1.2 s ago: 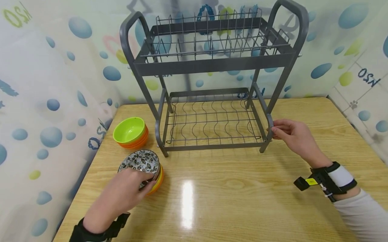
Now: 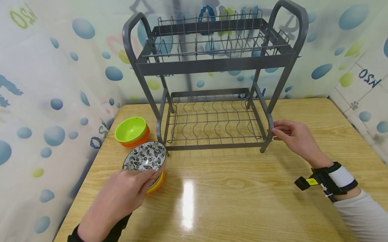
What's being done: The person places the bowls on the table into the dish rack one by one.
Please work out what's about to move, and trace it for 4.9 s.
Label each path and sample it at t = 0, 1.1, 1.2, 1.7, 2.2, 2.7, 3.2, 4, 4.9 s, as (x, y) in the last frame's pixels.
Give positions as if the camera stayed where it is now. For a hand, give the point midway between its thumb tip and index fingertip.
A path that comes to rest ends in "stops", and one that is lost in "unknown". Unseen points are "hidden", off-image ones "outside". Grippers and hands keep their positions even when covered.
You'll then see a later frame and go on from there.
pink bowl with black floral interior: (145, 159) (222, 158) (224, 158) (225, 157) (229, 146) (235, 119) (230, 101) (228, 86) (232, 93)
left hand: (152, 182) (206, 179) (210, 179) (211, 177) (224, 164) (220, 152) (205, 143) stops
right hand: (269, 128) (248, 153) (243, 162) (236, 172) (239, 161) (245, 134) (238, 109) (231, 90) (235, 91)

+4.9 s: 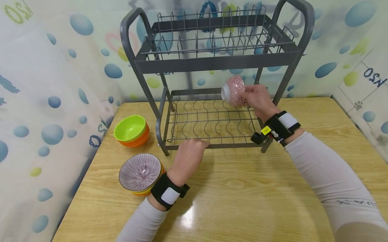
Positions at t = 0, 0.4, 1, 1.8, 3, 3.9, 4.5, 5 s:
left hand: (203, 145) (202, 145) (202, 145) (201, 145) (204, 144) (201, 146) (178, 153) (133, 155)
right hand: (237, 90) (237, 92) (239, 95) (239, 96) (239, 106) (244, 145) stops

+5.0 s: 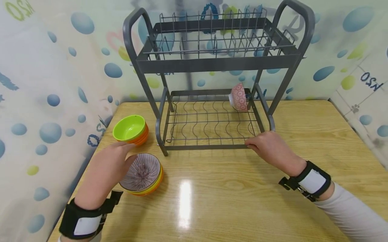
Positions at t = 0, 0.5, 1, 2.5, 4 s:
purple striped bowl: (141, 172) (141, 172) (141, 172) (161, 157) (191, 158)
left hand: (133, 155) (132, 160) (132, 162) (153, 139) (184, 138)
right hand: (243, 146) (243, 146) (244, 146) (243, 147) (202, 169)

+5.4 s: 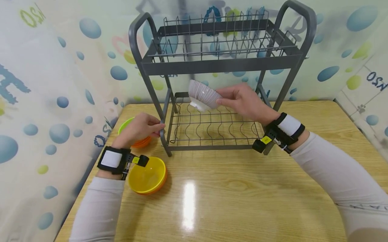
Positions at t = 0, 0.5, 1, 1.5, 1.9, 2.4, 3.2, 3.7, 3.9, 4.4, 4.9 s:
purple striped bowl: (204, 95) (210, 88) (218, 89) (219, 95) (220, 98) stops
right hand: (210, 97) (215, 83) (222, 84) (222, 90) (222, 92) (221, 93) (218, 95) (218, 95) (217, 95) (224, 91) (235, 117)

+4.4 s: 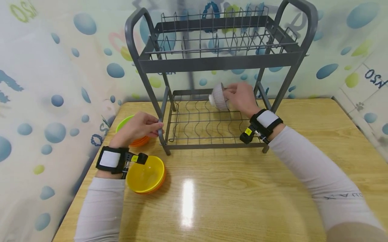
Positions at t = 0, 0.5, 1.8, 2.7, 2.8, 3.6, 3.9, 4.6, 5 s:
yellow plastic bowl: (145, 174) (145, 174) (145, 174) (145, 174) (145, 174) (146, 173) (146, 172) (147, 167) (158, 162)
left hand: (160, 127) (160, 128) (150, 133) (141, 164) (141, 164) (139, 159) (139, 158) (139, 153) (152, 146)
right hand: (223, 89) (234, 115) (244, 147) stops

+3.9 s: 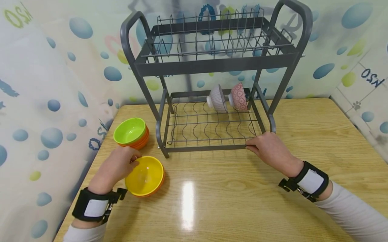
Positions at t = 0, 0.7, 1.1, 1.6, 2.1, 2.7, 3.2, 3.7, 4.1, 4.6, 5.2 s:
yellow plastic bowl: (144, 175) (145, 170) (156, 165) (172, 162) (183, 163) (185, 163) (187, 162) (190, 147) (189, 127) (184, 102) (185, 83)
left hand: (137, 161) (137, 157) (150, 149) (168, 145) (180, 145) (183, 147) (183, 147) (163, 128) (155, 128) (158, 131) (158, 131)
right hand: (243, 148) (243, 148) (243, 148) (241, 146) (208, 162) (198, 173) (201, 172) (205, 159) (204, 138) (196, 104) (194, 81)

